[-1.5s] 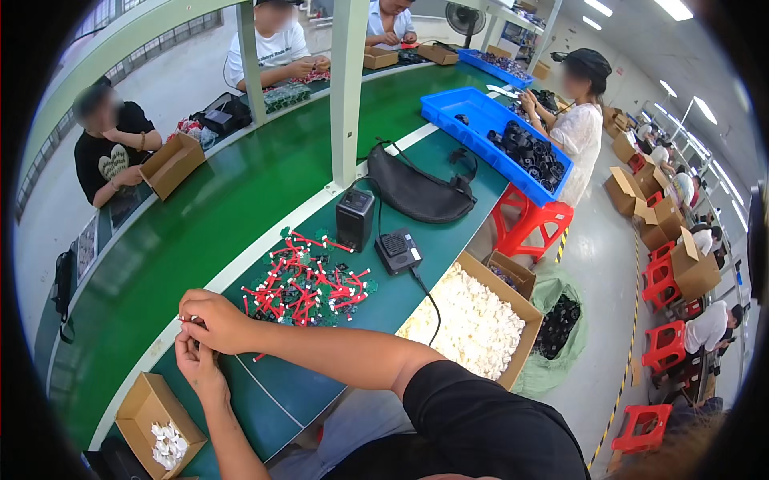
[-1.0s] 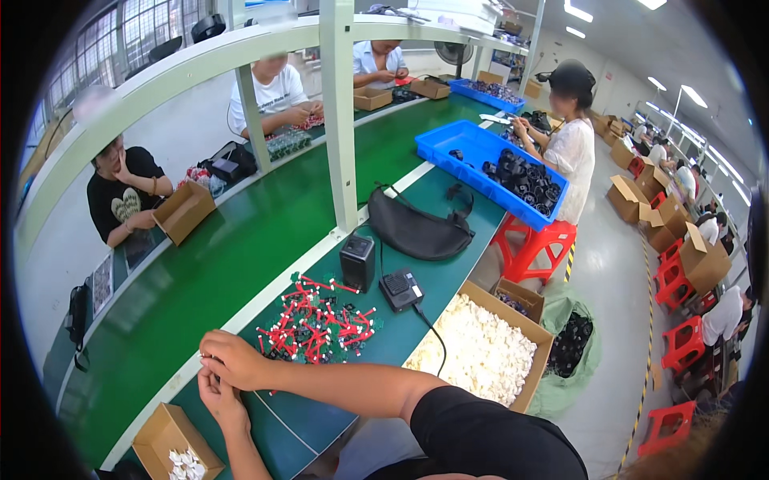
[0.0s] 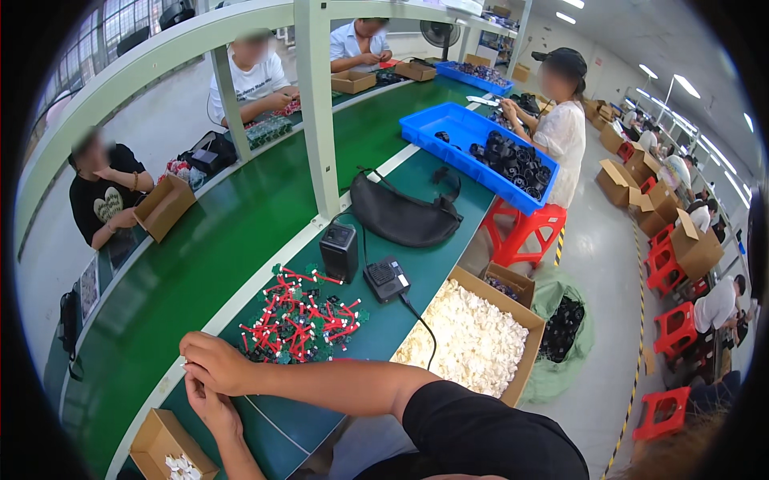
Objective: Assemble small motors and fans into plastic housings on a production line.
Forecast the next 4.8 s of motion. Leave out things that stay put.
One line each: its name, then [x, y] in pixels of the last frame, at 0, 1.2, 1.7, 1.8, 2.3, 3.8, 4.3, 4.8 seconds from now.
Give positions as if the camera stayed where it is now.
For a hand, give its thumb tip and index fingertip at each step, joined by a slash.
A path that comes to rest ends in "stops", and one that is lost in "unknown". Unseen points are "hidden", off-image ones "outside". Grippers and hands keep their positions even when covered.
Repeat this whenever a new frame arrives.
round black housing with red wire: hidden hidden hidden hidden hidden [164, 271] [148, 340] [139, 356]
left hand: [202, 373]/[199, 361] [205, 373]/[200, 357] [202, 373]/[200, 358] [202, 373]/[200, 358] [207, 376]/[200, 361] [168, 278]/[159, 250] [145, 333]/[148, 331] [126, 341]/[121, 339]
right hand: [191, 369]/[193, 363] [192, 372]/[194, 365] [192, 371]/[193, 364] [192, 371]/[193, 364] [197, 373]/[197, 366] [198, 390]/[198, 379] [197, 395]/[195, 382] [196, 398]/[193, 385]

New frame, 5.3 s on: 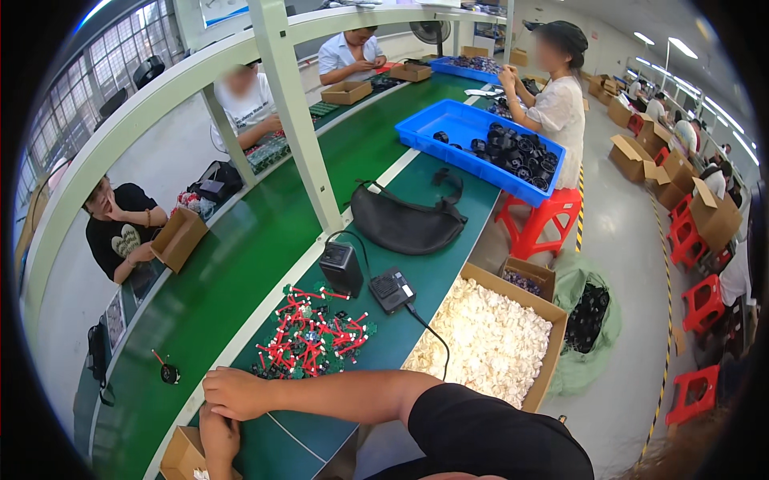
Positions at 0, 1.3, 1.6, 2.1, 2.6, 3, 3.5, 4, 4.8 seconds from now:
round black motor housing: hidden [214, 404] [220, 421] [223, 415] [226, 411] [218, 404] [219, 393] [218, 399] [223, 418]
white plastic fan: hidden hidden hidden hidden hidden [201, 472] [199, 395] [206, 389] [208, 409]
left hand: [237, 419]/[228, 404] [199, 411]/[208, 395] [226, 421]/[203, 403] [230, 412]/[204, 398] [186, 455]/[175, 446] [201, 474]/[194, 471] [196, 397]/[191, 391] [198, 401]/[202, 386] [202, 421]/[202, 400]
right hand: [219, 414]/[219, 404] [225, 406]/[209, 391] [237, 416]/[217, 408] [235, 410]/[221, 404] [234, 414]/[219, 403] [221, 409]/[215, 400] [222, 398]/[219, 387] [225, 406]/[213, 389] [236, 419]/[212, 404]

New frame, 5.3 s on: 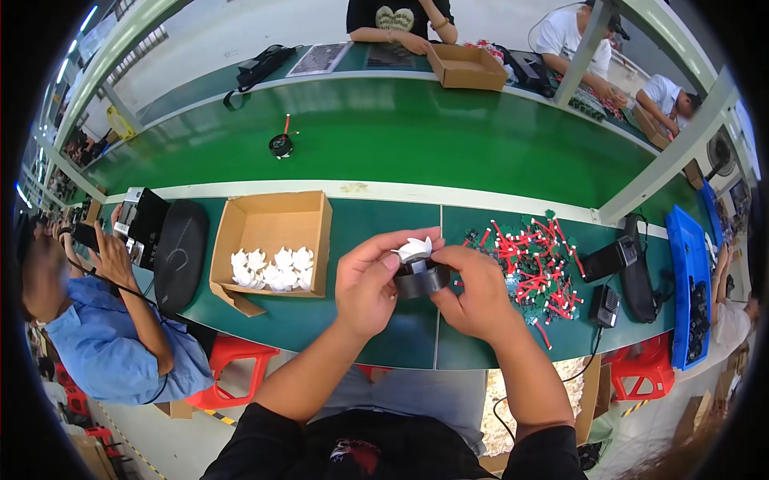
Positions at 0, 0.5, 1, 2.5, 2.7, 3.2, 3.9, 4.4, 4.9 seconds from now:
round black motor housing: [421, 278] [422, 262] [333, 269] [364, 267] [368, 266] [390, 262] [377, 256] [376, 257] [378, 249]
white plastic fan: [415, 250] [420, 235] [331, 249] [358, 250] [362, 249] [387, 248] hidden hidden hidden
small circuit board with red wire: hidden hidden hidden hidden hidden hidden [463, 240] [445, 231] [435, 233]
left hand: [391, 257]/[419, 233] [375, 229]/[418, 217] [302, 250]/[330, 239] [342, 244]/[357, 243] [346, 245]/[358, 237] [369, 254]/[377, 228] [349, 252]/[366, 241] [355, 256]/[366, 237] [363, 253]/[368, 232]
right hand: [430, 285]/[433, 255] [433, 284]/[456, 254] [342, 288]/[354, 258] [365, 279]/[382, 259] [369, 278]/[388, 263] [388, 273]/[401, 259] [474, 235]/[469, 230] [455, 242]/[459, 232] [444, 246]/[447, 239]

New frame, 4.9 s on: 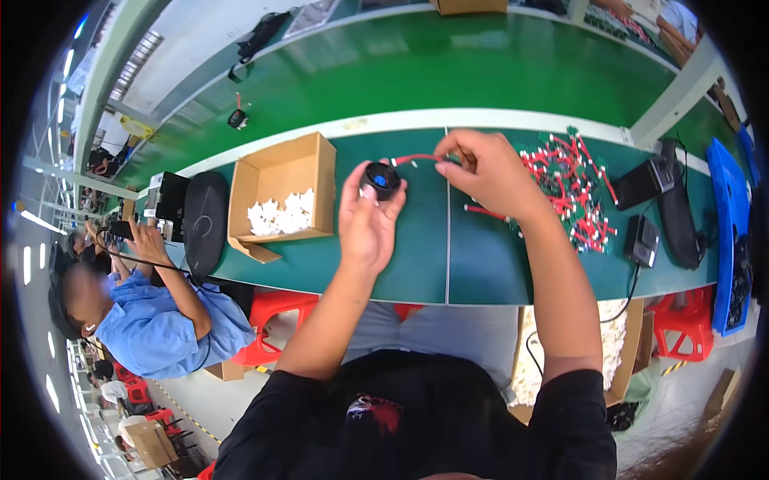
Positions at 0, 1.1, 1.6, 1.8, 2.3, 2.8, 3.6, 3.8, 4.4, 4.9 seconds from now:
round black motor housing: [380, 181] [393, 183] [405, 195] [410, 194] [420, 190] [407, 199] [413, 189] [408, 194] [390, 194] [385, 108]
small circuit board with red wire: [433, 157] [411, 185] [408, 191] [415, 192] [420, 187] [406, 191] [410, 183] [404, 188] [387, 188] [385, 99]
left hand: [362, 187]/[369, 166] [390, 200]/[357, 167] [384, 200]/[372, 169] [382, 201]/[378, 173] [383, 197]/[390, 172] [370, 189]/[373, 170] [383, 192]/[378, 174] [384, 194]/[378, 175] [387, 194]/[377, 170] [398, 105]/[392, 87]
right hand: [444, 170]/[446, 162] [413, 191]/[410, 189] [414, 188]/[415, 186] [414, 187]/[415, 187] [410, 195]/[414, 189] [393, 200]/[408, 183] [396, 199]/[409, 188] [402, 205]/[413, 189] [402, 220]/[404, 179] [415, 192]/[421, 153]

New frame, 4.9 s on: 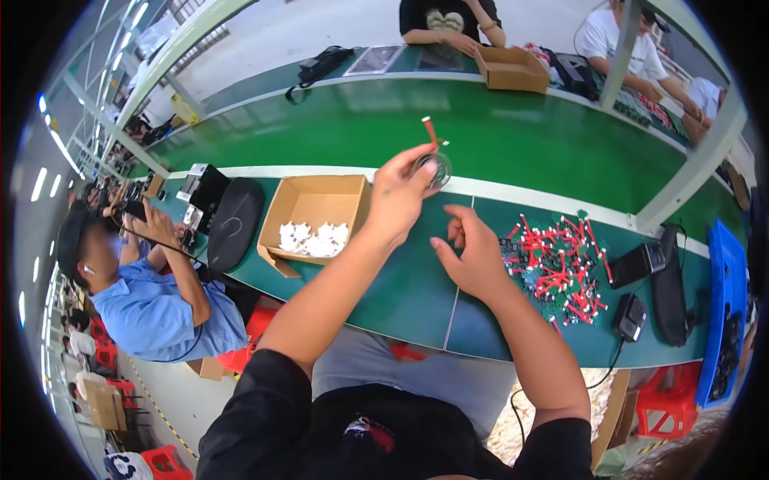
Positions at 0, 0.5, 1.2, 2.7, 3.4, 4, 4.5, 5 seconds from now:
round black motor housing: [431, 170] [447, 136] [423, 136] [376, 135] stops
small circuit board with red wire: [433, 163] [449, 132] [426, 133] [380, 131] stops
left hand: [436, 167]/[434, 149] [445, 132]/[446, 125] [415, 116]/[406, 107] [474, 223]/[478, 217] [476, 214]/[474, 210] [471, 216]/[472, 214] [459, 214]/[458, 212] [467, 208]/[467, 207]
right hand: [435, 245]/[447, 212] [426, 263]/[430, 247] [418, 266]/[424, 254] [404, 284]/[422, 272] [410, 281]/[424, 267] [722, 343]/[728, 339] [722, 333]/[729, 326] [726, 322]/[738, 319]

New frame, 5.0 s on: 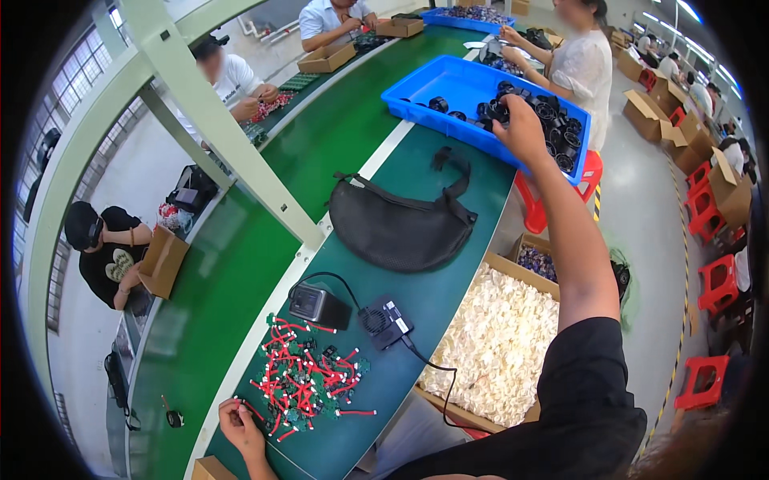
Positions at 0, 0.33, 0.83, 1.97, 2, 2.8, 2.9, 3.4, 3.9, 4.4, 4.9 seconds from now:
round black plastic housing: hidden [51, 151] [51, 151] [51, 151] [51, 151] [51, 151] [51, 151] [51, 151] [51, 151] [43, 153] [184, 413]
left hand: [239, 408]/[239, 408] [242, 407]/[240, 405] [245, 401]/[243, 401] [253, 405]/[249, 403] [253, 405]/[250, 403] [256, 408]/[252, 408] [260, 404]/[257, 406] [263, 407]/[258, 408] [257, 404]/[254, 407] [260, 403]/[255, 406] [212, 448]/[154, 404]
right hand: [495, 125]/[502, 104] [510, 120]/[515, 104] [463, 247]/[468, 244] [454, 243]/[465, 252] [454, 243]/[465, 252] [456, 239]/[467, 247] [465, 237]/[475, 246] [467, 233]/[476, 240] [170, 140]/[175, 115] unknown

